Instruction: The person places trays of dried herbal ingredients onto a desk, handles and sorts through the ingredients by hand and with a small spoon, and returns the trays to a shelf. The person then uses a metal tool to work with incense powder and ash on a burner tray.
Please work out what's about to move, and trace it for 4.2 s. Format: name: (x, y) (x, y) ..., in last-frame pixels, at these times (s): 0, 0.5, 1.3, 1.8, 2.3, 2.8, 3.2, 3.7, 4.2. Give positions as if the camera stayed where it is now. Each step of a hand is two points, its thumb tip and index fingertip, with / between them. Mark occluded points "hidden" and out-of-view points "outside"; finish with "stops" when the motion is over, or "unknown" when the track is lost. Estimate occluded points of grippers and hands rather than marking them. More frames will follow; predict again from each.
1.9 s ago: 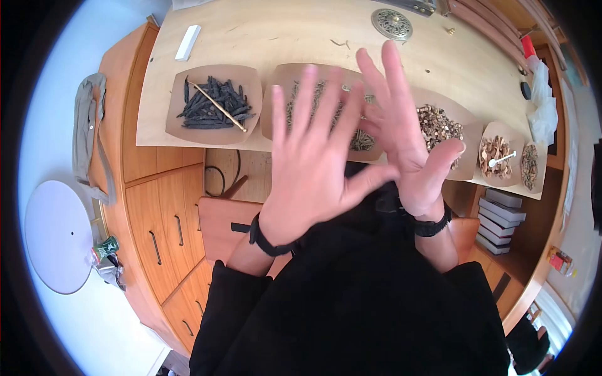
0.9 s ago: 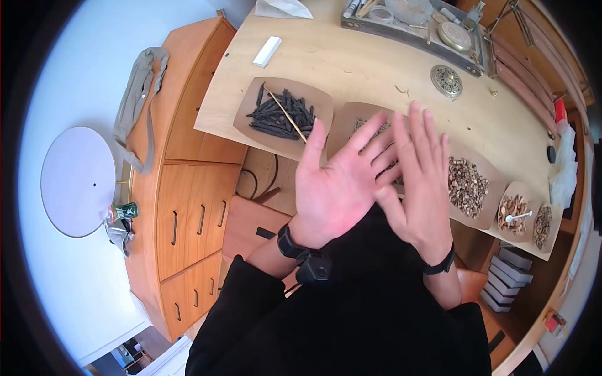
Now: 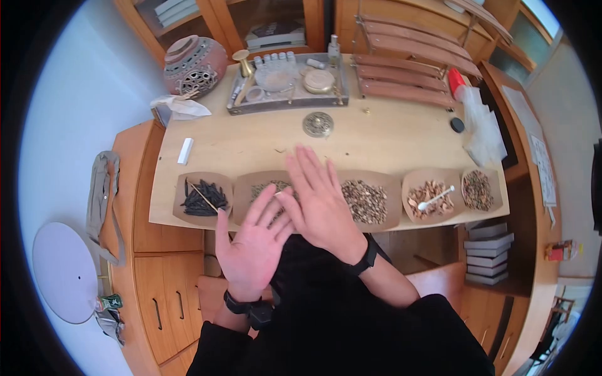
left hand: (221, 206)/(277, 183) (306, 235)/(308, 204) (364, 213)/(370, 197) (350, 210)/(353, 185) (350, 205)/(355, 185) (355, 196)/(360, 179) (346, 215)/(355, 187) (351, 202)/(356, 187) (351, 210)/(356, 188)
right hand: (277, 206)/(280, 161) (382, 202)/(387, 182) (449, 214)/(449, 217) (372, 212)/(374, 179) (362, 210)/(359, 183) (372, 199)/(370, 180) (372, 213)/(368, 185) (367, 206)/(362, 184) (366, 204)/(367, 184)

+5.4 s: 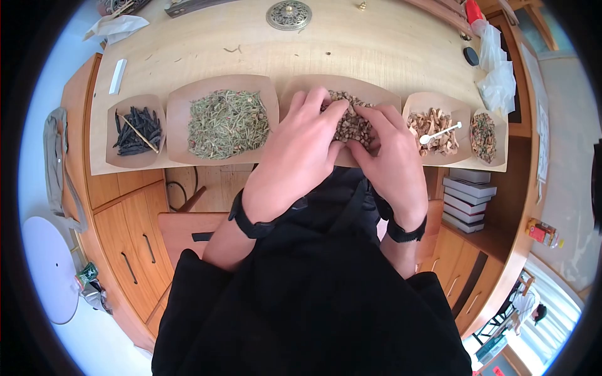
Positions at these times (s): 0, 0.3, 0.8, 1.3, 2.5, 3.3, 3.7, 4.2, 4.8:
handful of small brown root slices: (349, 123) (349, 123) (350, 123) (350, 124) (343, 121) (344, 120) (325, 121) stops
left hand: (334, 138)/(344, 104) (330, 132)/(343, 107) (332, 137)/(341, 103) (330, 130)/(344, 106) (330, 137)/(334, 112) (336, 124)/(335, 115) (338, 119)/(338, 108) (311, 128)/(308, 123) (262, 139)/(255, 136)
right hand: (355, 144)/(357, 113) (357, 136)/(358, 110) (350, 142)/(355, 103) (357, 140)/(358, 106) (353, 141)/(358, 112) (353, 107)/(354, 104) (364, 121)/(368, 118) (365, 126)/(370, 123) (341, 109)/(341, 104)

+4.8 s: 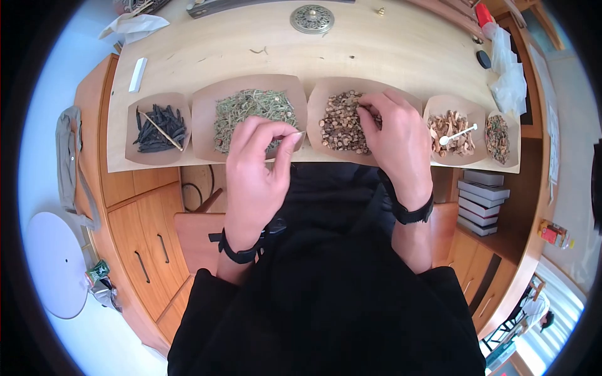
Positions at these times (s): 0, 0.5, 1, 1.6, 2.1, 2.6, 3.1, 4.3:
left hand: (292, 137)/(286, 134) (306, 141)/(302, 138) (326, 155)/(340, 143) (297, 140)/(303, 130) (303, 127)/(300, 118) (332, 136)/(331, 130) (332, 127)/(332, 121) (306, 141)/(323, 130)
right hand: (367, 110)/(367, 106) (374, 117)/(378, 118) (353, 160)/(355, 152) (386, 133)/(388, 127) (366, 125)/(367, 119) (364, 125)/(366, 123) (358, 133)/(360, 126) (356, 122)/(356, 116)

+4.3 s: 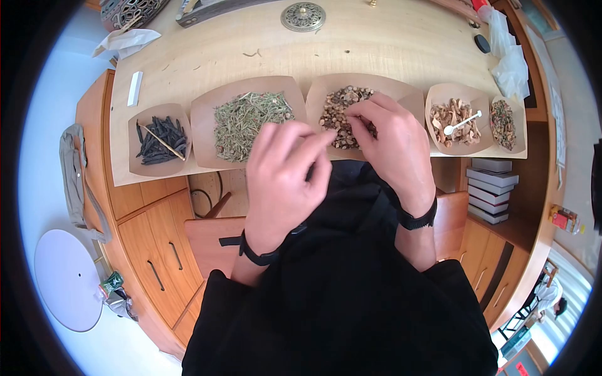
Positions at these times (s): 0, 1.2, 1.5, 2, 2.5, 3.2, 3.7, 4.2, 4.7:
long thin brass spoon: (164, 142) (164, 142) (164, 142) (164, 142) (164, 142) (184, 151) (198, 185) (436, 152) (401, 147)
left hand: (306, 142)/(322, 130) (316, 160)/(339, 147) (315, 151)/(336, 127) (332, 141)/(332, 131) (232, 134)/(226, 128) (172, 154)/(173, 145) (182, 173)/(186, 166) (350, 174)/(360, 158) (333, 168)/(346, 158)
right hand: (356, 118)/(355, 113) (354, 114)/(357, 112) (361, 118)/(362, 114) (350, 135)/(348, 131) (357, 130)/(352, 122) (364, 133)/(360, 125) (350, 139)/(344, 119) (436, 153)/(429, 145) (410, 147)/(400, 139)

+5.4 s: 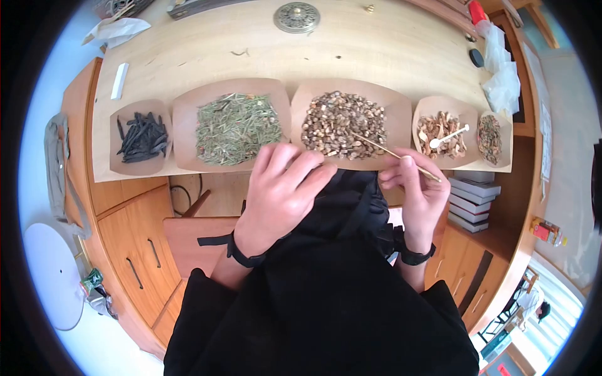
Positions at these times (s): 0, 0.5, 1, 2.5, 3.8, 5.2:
long thin brass spoon: (394, 155) (352, 190) (263, 131) (274, 141) (155, 159) (398, 154)
left hand: (316, 177)/(329, 168) (239, 174)/(232, 160) (231, 179)/(232, 171) (254, 189)/(225, 148) (158, 182)/(154, 175) (346, 141)/(352, 110)
right hand: (405, 160)/(397, 149) (333, 184)/(325, 168) (258, 137)/(247, 129) (278, 147)/(269, 136) (147, 173)/(141, 165) (419, 158)/(405, 149)

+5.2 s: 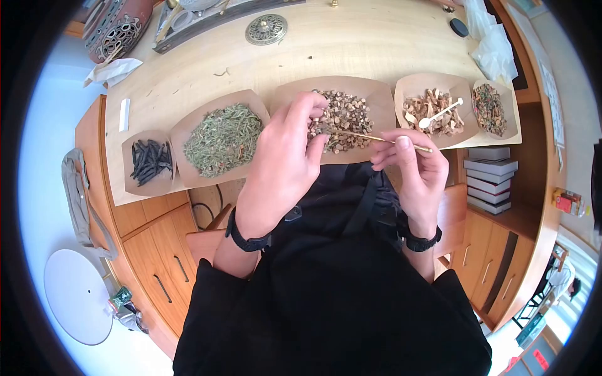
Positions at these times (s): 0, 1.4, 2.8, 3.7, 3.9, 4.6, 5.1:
long thin brass spoon: (378, 139) (388, 140) (360, 155) (377, 136) (382, 136) (492, 162) (500, 161)
left hand: (324, 135)/(321, 105) (330, 133)/(334, 102) (299, 168)/(304, 162) (317, 106)/(325, 97) (316, 123)/(328, 98) (397, 173)/(409, 157) (414, 152)/(422, 142)
right hand: (399, 139)/(384, 132) (407, 146)/(394, 137) (372, 162)/(364, 158) (397, 136)/(384, 133) (405, 142)/(390, 136) (498, 162)/(487, 159) (503, 162)/(496, 158)

